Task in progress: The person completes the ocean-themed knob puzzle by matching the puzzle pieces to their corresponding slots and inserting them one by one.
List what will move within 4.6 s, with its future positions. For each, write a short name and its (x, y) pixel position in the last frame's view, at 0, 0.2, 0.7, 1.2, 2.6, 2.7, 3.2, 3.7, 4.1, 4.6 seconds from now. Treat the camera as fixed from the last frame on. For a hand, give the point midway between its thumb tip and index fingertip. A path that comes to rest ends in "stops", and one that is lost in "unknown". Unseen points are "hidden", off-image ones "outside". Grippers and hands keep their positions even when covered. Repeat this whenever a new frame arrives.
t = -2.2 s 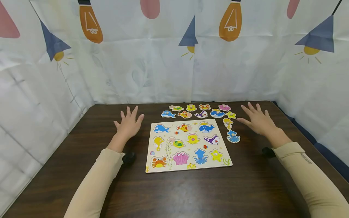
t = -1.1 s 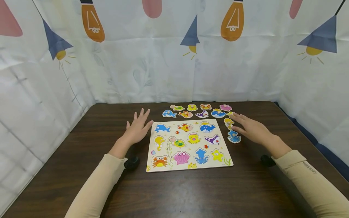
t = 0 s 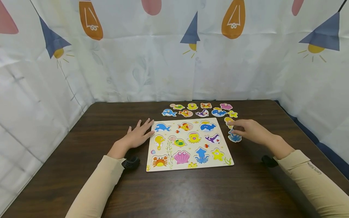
blue squid puzzle piece: (234, 137) (234, 137) (234, 137) (235, 136) (234, 135) (234, 136) (228, 136) (221, 139) (215, 146) (209, 150)
right hand: (227, 130) (228, 132) (229, 137) (229, 136) (229, 135) (229, 135) (223, 136) (217, 139) (210, 146) (204, 149)

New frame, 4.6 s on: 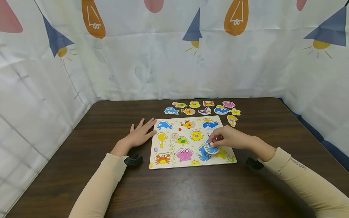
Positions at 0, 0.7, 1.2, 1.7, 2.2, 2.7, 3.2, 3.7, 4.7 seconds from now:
blue squid puzzle piece: (212, 148) (206, 153) stops
right hand: (206, 147) (200, 153) (199, 154) (199, 154) (199, 154) (198, 155) (199, 155) (199, 155) (205, 134)

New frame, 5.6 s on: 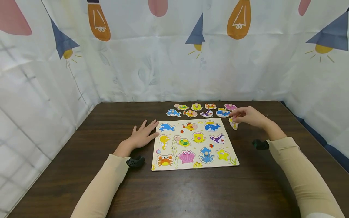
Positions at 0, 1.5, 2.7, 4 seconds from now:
yellow seahorse puzzle piece: (233, 124) (233, 123) (228, 122) (200, 125)
right hand: (227, 119) (230, 123) (224, 122) (195, 125)

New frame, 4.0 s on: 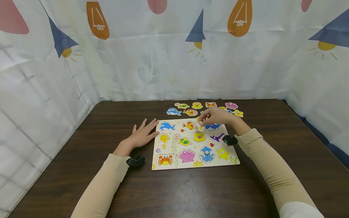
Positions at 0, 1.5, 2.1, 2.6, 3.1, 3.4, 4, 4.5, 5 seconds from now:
yellow seahorse puzzle piece: (201, 124) (172, 138) (166, 139) stops
right hand: (195, 124) (166, 137) (160, 139) (158, 142) (157, 143) (157, 143) (158, 140) (170, 130) (192, 124)

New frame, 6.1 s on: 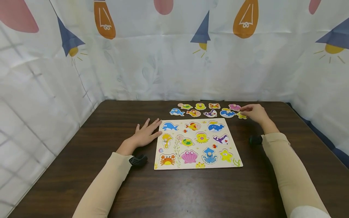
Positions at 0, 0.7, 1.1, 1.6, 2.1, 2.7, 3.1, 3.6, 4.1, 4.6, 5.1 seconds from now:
yellow starfish puzzle piece: (242, 116) (242, 115) (242, 115) (242, 113) (237, 113) (229, 123) (226, 133) (225, 145) (226, 154) stops
right hand: (238, 111) (239, 114) (239, 115) (238, 113) (233, 113) (224, 124) (221, 135) (221, 147) (222, 155) (222, 159) (222, 158)

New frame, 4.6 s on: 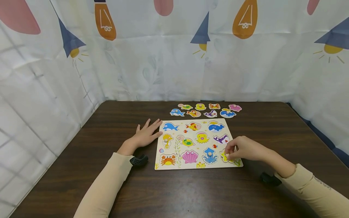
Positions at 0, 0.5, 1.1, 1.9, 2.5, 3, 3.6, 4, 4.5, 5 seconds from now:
right hand: (222, 159) (222, 158) (221, 159) (221, 159) (222, 157) (226, 137) (227, 111) (225, 109) (225, 110) (224, 112)

